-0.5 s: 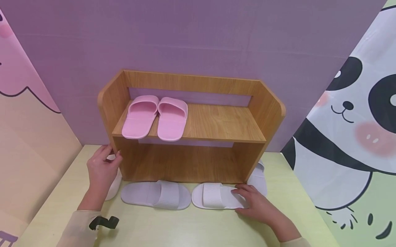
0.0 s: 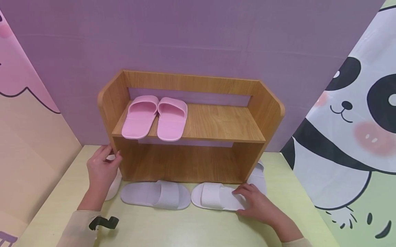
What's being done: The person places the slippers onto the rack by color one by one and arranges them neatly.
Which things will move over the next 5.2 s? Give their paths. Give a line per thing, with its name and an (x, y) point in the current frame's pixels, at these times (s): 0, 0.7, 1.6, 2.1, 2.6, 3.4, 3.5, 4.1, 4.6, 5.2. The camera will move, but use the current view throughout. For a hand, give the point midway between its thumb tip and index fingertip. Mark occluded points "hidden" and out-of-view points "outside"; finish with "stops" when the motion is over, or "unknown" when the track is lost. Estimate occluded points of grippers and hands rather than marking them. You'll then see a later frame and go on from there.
white slipper: (222, 197) (219, 182) (228, 169) (229, 158) (232, 142) (240, 124) (240, 124) (238, 123) (237, 122) (236, 120)
right hand: (241, 199) (241, 189) (252, 181) (251, 172) (251, 159) (251, 139) (250, 137) (247, 132) (245, 130) (243, 128)

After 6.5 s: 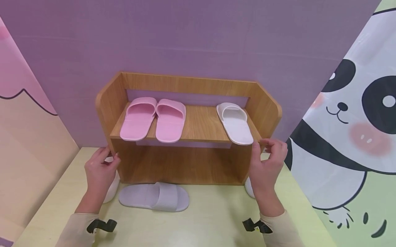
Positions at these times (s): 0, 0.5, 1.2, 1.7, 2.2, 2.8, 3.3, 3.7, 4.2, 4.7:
left hand: (127, 148) (127, 149) (127, 148) (127, 149) (127, 149) (127, 152) (119, 167) (117, 175) (120, 179) (121, 182)
right hand: (263, 141) (270, 150) (265, 152) (262, 152) stops

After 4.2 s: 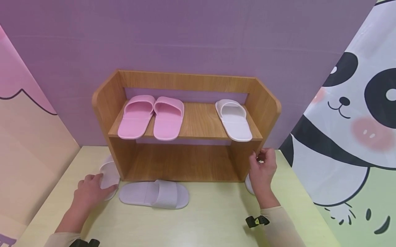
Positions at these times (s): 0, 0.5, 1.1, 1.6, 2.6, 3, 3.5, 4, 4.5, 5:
white slipper: (110, 176) (109, 176) (109, 176) (108, 174) (101, 162) (97, 155) (93, 145) (88, 135) (83, 127) (77, 120)
left hand: (120, 177) (121, 181) (121, 180) (119, 179) (111, 171) (108, 167) (105, 158) (100, 151) (96, 145) (92, 140)

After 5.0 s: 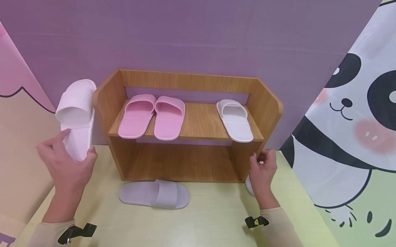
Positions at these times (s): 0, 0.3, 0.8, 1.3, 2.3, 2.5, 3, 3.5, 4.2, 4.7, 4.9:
white slipper: (77, 119) (70, 114) (82, 111) (112, 108) (156, 108) (164, 109) (184, 111) (196, 115) (203, 119) stops
left hand: (92, 139) (87, 138) (94, 136) (121, 131) (161, 127) (169, 127) (189, 127) (202, 127) (210, 129) (211, 132) (211, 133)

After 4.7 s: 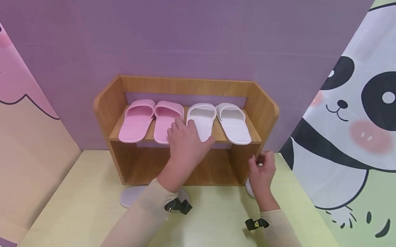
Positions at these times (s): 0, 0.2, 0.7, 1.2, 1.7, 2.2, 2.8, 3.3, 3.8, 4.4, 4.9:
left hand: (210, 134) (210, 135) (213, 136) (215, 135) (217, 136) (218, 136) (209, 152) (197, 168) (183, 184) (171, 194) (161, 194)

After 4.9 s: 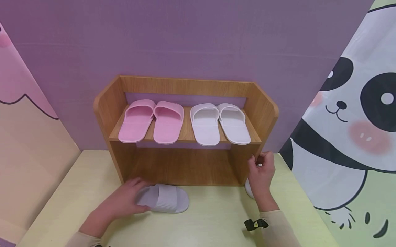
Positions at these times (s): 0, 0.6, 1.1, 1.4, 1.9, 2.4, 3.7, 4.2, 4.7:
lavender-gray slipper: (154, 198) (154, 198) (154, 198) (155, 197) (157, 198) (159, 200) (162, 183) (164, 174) (166, 166)
left hand: (160, 194) (153, 194) (150, 196) (150, 197) (151, 198) (152, 202) (155, 191) (159, 185) (163, 179)

